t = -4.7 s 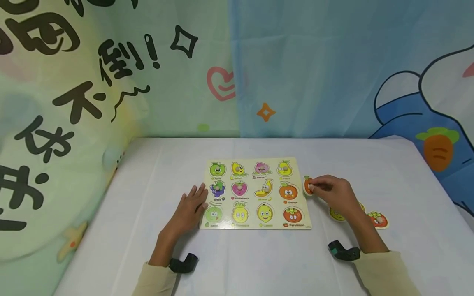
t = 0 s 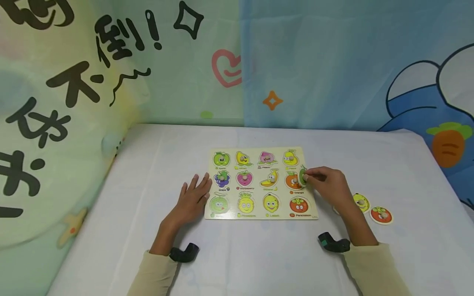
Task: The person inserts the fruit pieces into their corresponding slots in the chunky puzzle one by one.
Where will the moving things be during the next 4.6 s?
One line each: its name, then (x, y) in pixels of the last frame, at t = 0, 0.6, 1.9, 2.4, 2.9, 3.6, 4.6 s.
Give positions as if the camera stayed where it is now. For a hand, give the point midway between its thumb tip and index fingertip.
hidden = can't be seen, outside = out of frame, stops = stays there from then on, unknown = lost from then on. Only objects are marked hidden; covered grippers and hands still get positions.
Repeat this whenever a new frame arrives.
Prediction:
green melon puzzle piece: (303, 177) (279, 174) (223, 201) (219, 204) stops
right hand: (312, 174) (287, 174) (234, 198) (230, 201) (228, 201) (229, 200) (264, 189)

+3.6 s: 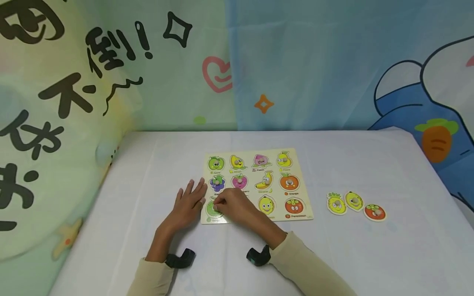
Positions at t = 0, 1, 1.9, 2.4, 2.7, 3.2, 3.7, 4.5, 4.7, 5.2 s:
yellow pineapple puzzle piece: (336, 204) (336, 204) (336, 204) (336, 204) (336, 204) (336, 204) (336, 204) (325, 195) (321, 193) (299, 193)
right hand: (225, 204) (258, 191) (294, 189) (307, 187) (318, 189) (339, 193) (342, 200) (333, 193) (329, 191) (309, 191)

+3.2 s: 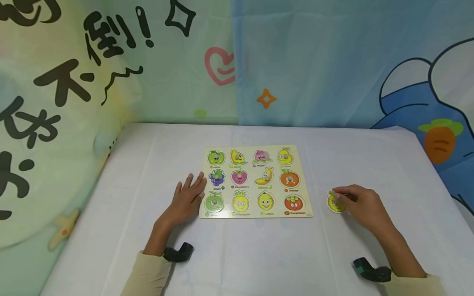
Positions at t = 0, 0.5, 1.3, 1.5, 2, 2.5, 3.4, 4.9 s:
yellow pineapple puzzle piece: (336, 202) (336, 202) (326, 193) (322, 191) (300, 190) (282, 193) (250, 200) (241, 202)
right hand: (340, 192) (342, 199) (334, 191) (330, 189) (309, 188) (291, 190) (261, 198) (249, 198)

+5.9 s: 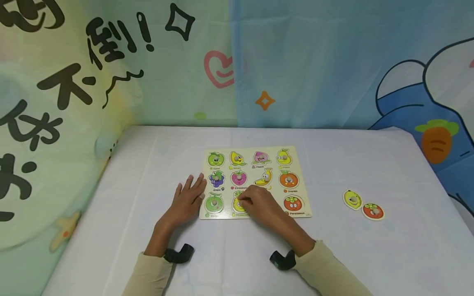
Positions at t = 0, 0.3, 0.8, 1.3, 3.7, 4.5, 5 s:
yellow lemon puzzle piece: (353, 199) (353, 199) (353, 199) (353, 199) (330, 192) (291, 195) (274, 197)
right hand: (249, 199) (256, 197) (278, 193) (295, 192) (339, 189) (299, 194) (282, 196)

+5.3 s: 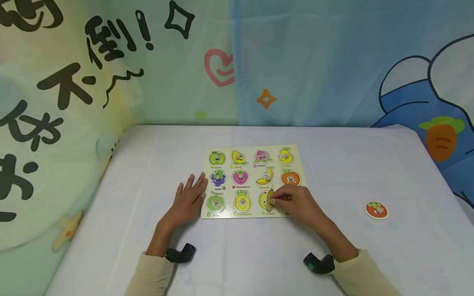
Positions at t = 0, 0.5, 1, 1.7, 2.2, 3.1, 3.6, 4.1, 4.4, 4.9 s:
right hand: (279, 199) (277, 199) (274, 199) (273, 199) (273, 199) (304, 195) (338, 196) (363, 198) (384, 202) (381, 207)

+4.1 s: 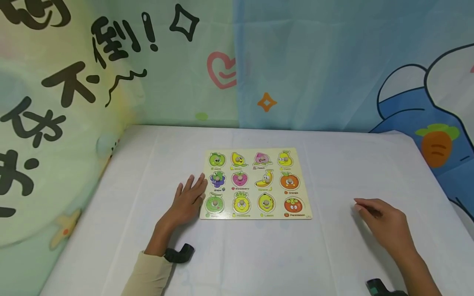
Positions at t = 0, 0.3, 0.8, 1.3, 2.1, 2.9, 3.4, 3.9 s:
red persimmon puzzle piece: (375, 213) (375, 213) (373, 214) (371, 213) (341, 201) (303, 205) (292, 204) (292, 204)
right hand: (361, 201) (381, 205) (378, 210) (379, 210) (349, 199) (310, 202) (301, 202) (301, 203)

